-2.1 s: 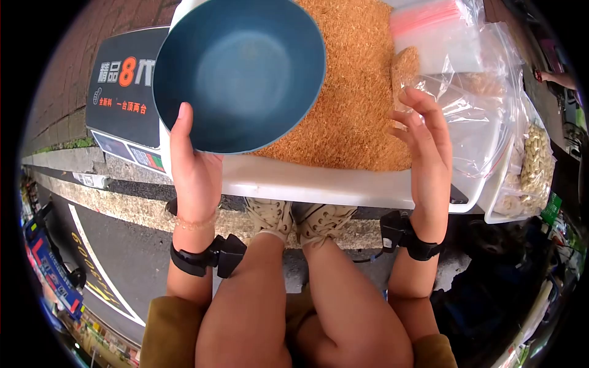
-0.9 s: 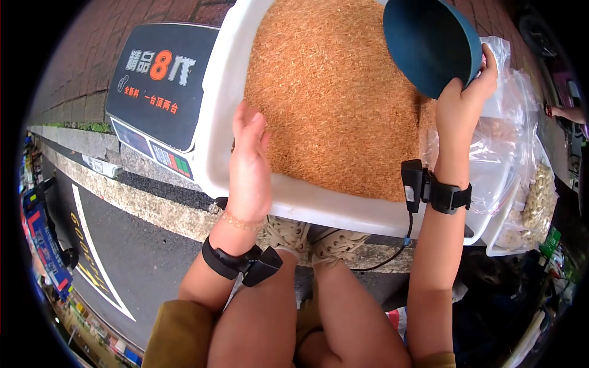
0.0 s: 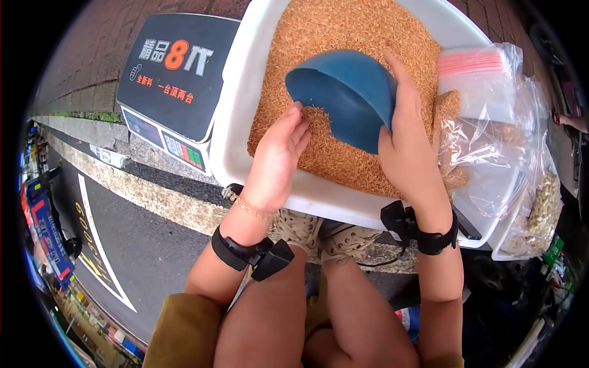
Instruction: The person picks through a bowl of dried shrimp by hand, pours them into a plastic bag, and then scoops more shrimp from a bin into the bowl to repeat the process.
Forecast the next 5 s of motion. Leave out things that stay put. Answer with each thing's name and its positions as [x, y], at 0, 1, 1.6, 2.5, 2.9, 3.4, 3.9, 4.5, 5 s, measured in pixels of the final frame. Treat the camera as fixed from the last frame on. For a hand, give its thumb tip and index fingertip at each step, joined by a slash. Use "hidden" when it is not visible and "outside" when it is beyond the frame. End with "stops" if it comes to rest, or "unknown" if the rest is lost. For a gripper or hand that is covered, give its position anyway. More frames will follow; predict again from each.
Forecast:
dark blue bowl: [348, 95] [386, 143] [386, 147] [578, 168] [570, 156] [569, 151] [455, 52] [425, 97] [393, 130]
left hand: [291, 107]/[301, 104] [301, 116]/[337, 110] unknown
right hand: [396, 123]/[393, 60] [405, 198]/[408, 169] [401, 193]/[409, 171] [561, 190]/[566, 171] [557, 184]/[577, 185] unknown

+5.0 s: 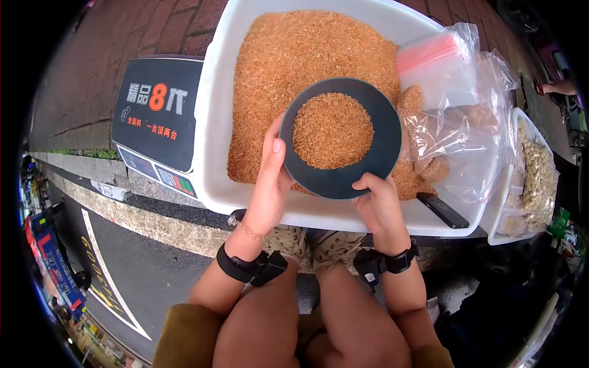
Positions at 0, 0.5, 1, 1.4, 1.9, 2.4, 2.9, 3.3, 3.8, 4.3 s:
dark blue bowl: [341, 138] [340, 141] [331, 134] [340, 129] [336, 129] [335, 129] [337, 130] [333, 130] [339, 138] [352, 159]
left hand: [285, 137]/[290, 115] [293, 172]/[285, 122] [294, 163]/[285, 117] [301, 166]/[285, 119] [304, 167]/[286, 121] [303, 167]/[290, 122] [300, 168]/[289, 124] [298, 167]/[280, 125] [298, 170]/[287, 125] [309, 172]/[309, 127]
right hand: [360, 180]/[358, 151] [368, 170]/[374, 144] [377, 146]/[405, 119] [360, 169]/[379, 128] [362, 170]/[376, 127] [361, 169]/[375, 127] [359, 170]/[374, 129] [356, 161]/[371, 128] [383, 152]/[407, 125] [384, 143]/[385, 133]

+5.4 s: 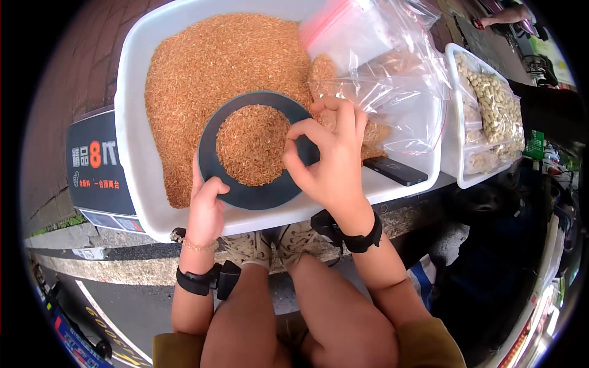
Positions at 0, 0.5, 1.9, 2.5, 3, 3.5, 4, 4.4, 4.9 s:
dark blue bowl: [259, 150] [258, 149] [233, 130] [234, 129] [235, 130] [232, 139] [236, 134] [239, 131] [235, 134]
left hand: [221, 180]/[210, 140] [224, 182]/[214, 141] [215, 175]/[195, 138] [213, 176]/[195, 141] [213, 183]/[192, 142] [200, 175]/[183, 142] [213, 177]/[191, 137] [212, 178]/[187, 139] [210, 178]/[180, 138]
right hand: [302, 140]/[307, 134] [429, 154]/[428, 153] [263, 161]/[267, 118] [263, 159]/[263, 127] [265, 157]/[273, 118] [283, 142]/[266, 121] [271, 154]/[277, 113] [272, 162]/[280, 114] [274, 164]/[281, 116]

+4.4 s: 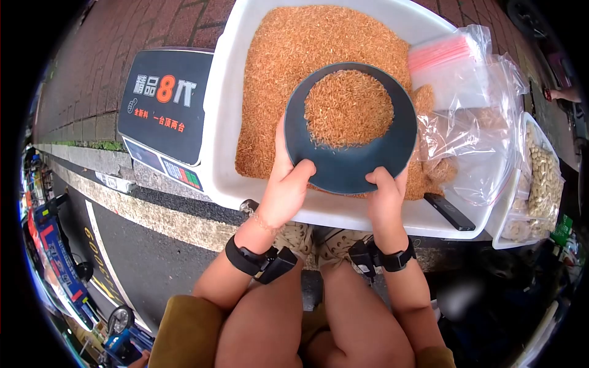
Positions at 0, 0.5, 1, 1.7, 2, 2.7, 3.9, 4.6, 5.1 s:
dark blue bowl: [351, 128] [347, 130] [348, 129] [348, 129] [346, 129] [359, 140] [362, 143] [359, 146] [354, 142]
left hand: [309, 161]/[292, 113] [309, 161]/[288, 109] [312, 163]/[296, 111] [308, 167]/[291, 114] [307, 165]/[292, 116] [316, 170]/[302, 113] [319, 175]/[307, 116] [320, 172]/[312, 121] [318, 168]/[306, 121]
right hand: [371, 169]/[388, 127] [370, 171]/[388, 129] [370, 167]/[382, 129] [371, 168]/[385, 132] [372, 171]/[389, 129] [383, 154]/[391, 140] [387, 148]/[392, 145] [477, 204]/[478, 202] [479, 202]/[481, 201]

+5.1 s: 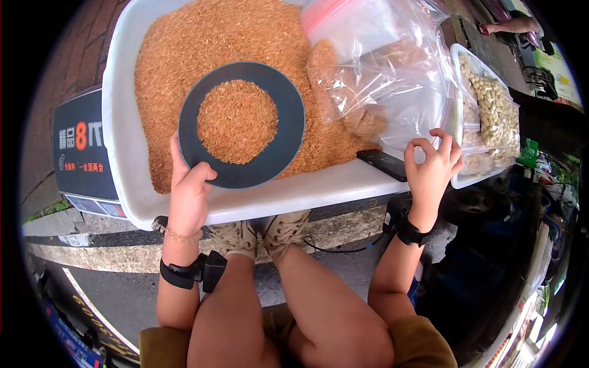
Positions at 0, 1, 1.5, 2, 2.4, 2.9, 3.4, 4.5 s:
left hand: [208, 166]/[189, 122] [212, 167]/[192, 120] [206, 166]/[190, 120] [206, 165]/[191, 122] [205, 167]/[188, 121] [206, 165]/[193, 123] [207, 167]/[193, 121] [199, 167]/[175, 109]
right hand: [416, 146]/[418, 144] [275, 136]/[279, 102] [272, 153]/[282, 99] [272, 150]/[279, 103] [271, 151]/[279, 102] [270, 151]/[280, 102] [272, 149]/[278, 104] [281, 136]/[277, 109]

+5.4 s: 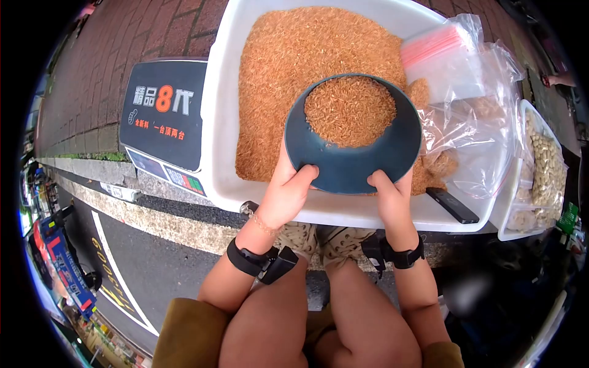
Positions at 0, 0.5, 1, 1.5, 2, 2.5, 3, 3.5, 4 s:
dark blue bowl: [352, 133] [347, 131] [351, 133] [350, 132] [347, 131] [345, 130] [351, 139] [365, 167] [366, 171]
left hand: [311, 166]/[301, 117] [311, 169]/[308, 127] [312, 168]/[308, 128] [314, 167]/[305, 126] [314, 171]/[298, 119] [309, 168]/[296, 120] [307, 171]/[296, 121] [322, 175]/[330, 131] [327, 177]/[334, 134]
right hand: [372, 170]/[389, 125] [370, 170]/[386, 126] [372, 168]/[383, 135] [376, 165]/[382, 138] [367, 171]/[384, 132] [366, 168]/[376, 133] [385, 153]/[400, 125] [387, 152]/[390, 140] [381, 148]/[382, 138]

